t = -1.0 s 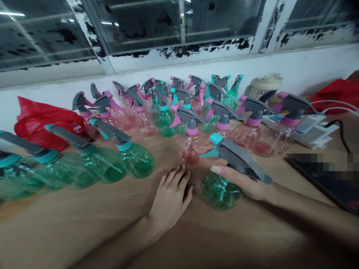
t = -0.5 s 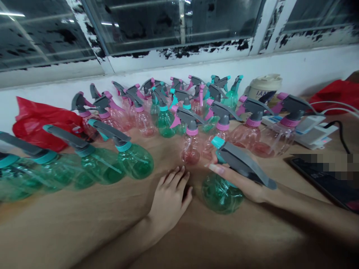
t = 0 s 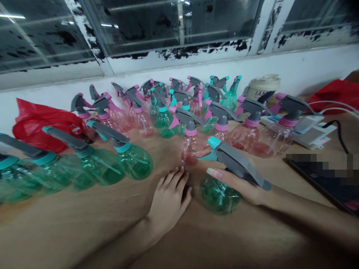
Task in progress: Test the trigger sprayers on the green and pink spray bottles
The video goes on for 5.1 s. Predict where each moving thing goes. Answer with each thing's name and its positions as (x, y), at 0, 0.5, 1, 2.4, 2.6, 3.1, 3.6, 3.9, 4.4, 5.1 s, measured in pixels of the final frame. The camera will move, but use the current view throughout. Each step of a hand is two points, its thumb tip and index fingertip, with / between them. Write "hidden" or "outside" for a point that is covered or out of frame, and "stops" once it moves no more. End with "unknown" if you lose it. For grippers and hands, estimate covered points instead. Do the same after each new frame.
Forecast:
green spray bottle: (222, 182) (222, 181) (223, 183) (223, 183) (225, 184) (224, 184) (226, 184) (226, 184) (173, 169) (163, 156)
left hand: (187, 187)/(189, 176) (187, 187)/(189, 176) (188, 188)/(189, 176) (188, 187)/(189, 176) (188, 188)/(190, 175) (188, 187)/(189, 174) (188, 188)/(189, 177) (177, 199)/(181, 186) (152, 204)/(158, 192) (145, 198)/(149, 183)
right hand: (207, 173)/(200, 158) (207, 173)/(199, 155) (208, 171)/(205, 171) (206, 170)/(205, 169) (208, 168)/(213, 174) (209, 182)/(197, 161) unknown

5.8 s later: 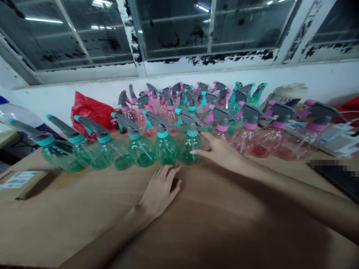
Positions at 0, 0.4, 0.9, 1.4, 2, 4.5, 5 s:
pink spray bottle: (221, 134) (221, 134) (221, 135) (233, 148) (262, 188) hidden (270, 157)
left hand: (178, 180)/(181, 170) (192, 181)/(197, 170) (211, 183)/(216, 171) (214, 180)/(213, 169) (259, 217)/(244, 175) (225, 188)/(229, 175) (222, 188)/(228, 175)
right hand: (193, 150)/(197, 131) (233, 139)/(231, 136) (216, 139)/(225, 124) (228, 156)/(236, 143) (282, 199)/(263, 164) unknown

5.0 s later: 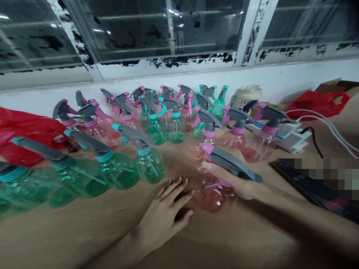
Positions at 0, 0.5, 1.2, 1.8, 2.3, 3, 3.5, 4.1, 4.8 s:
right hand: (205, 165)/(207, 171) (203, 169)/(197, 165) (203, 174)/(191, 168) (205, 177)/(203, 176) (204, 178)/(196, 171) (203, 175)/(199, 173) (203, 176)/(194, 163) (203, 175)/(197, 168) (202, 173)/(206, 175)

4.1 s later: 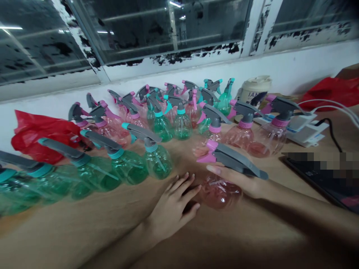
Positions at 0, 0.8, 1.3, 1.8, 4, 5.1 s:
pink spray bottle: (222, 182) (222, 182) (221, 182) (222, 183) hidden (185, 149)
left hand: (196, 205)/(201, 189) (196, 204)/(201, 189) (196, 204)/(202, 189) (196, 205)/(201, 189) (196, 203)/(193, 191) (192, 203)/(193, 190)
right hand: (209, 169)/(203, 162) (207, 167)/(212, 169) (208, 170)/(204, 165) (209, 171)/(202, 167) unknown

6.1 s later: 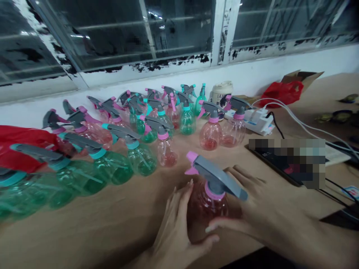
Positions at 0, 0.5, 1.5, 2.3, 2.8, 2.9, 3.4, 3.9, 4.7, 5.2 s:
pink spray bottle: (210, 199) (214, 208) (199, 170) (191, 164) stops
left hand: (209, 231)/(191, 187) (219, 235)/(198, 189) (190, 210)/(188, 184) (184, 201)/(183, 183) (181, 198)/(178, 180) (181, 198)/(178, 180) stops

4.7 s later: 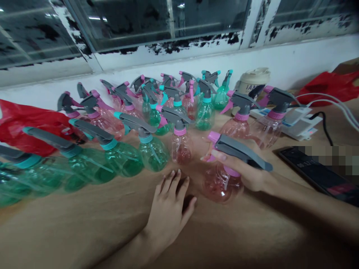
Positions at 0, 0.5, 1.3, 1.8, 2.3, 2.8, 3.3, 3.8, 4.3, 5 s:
pink spray bottle: (223, 173) (223, 174) (225, 175) (226, 176) (224, 176) (225, 176) (225, 176) (225, 180) (224, 164) (209, 138)

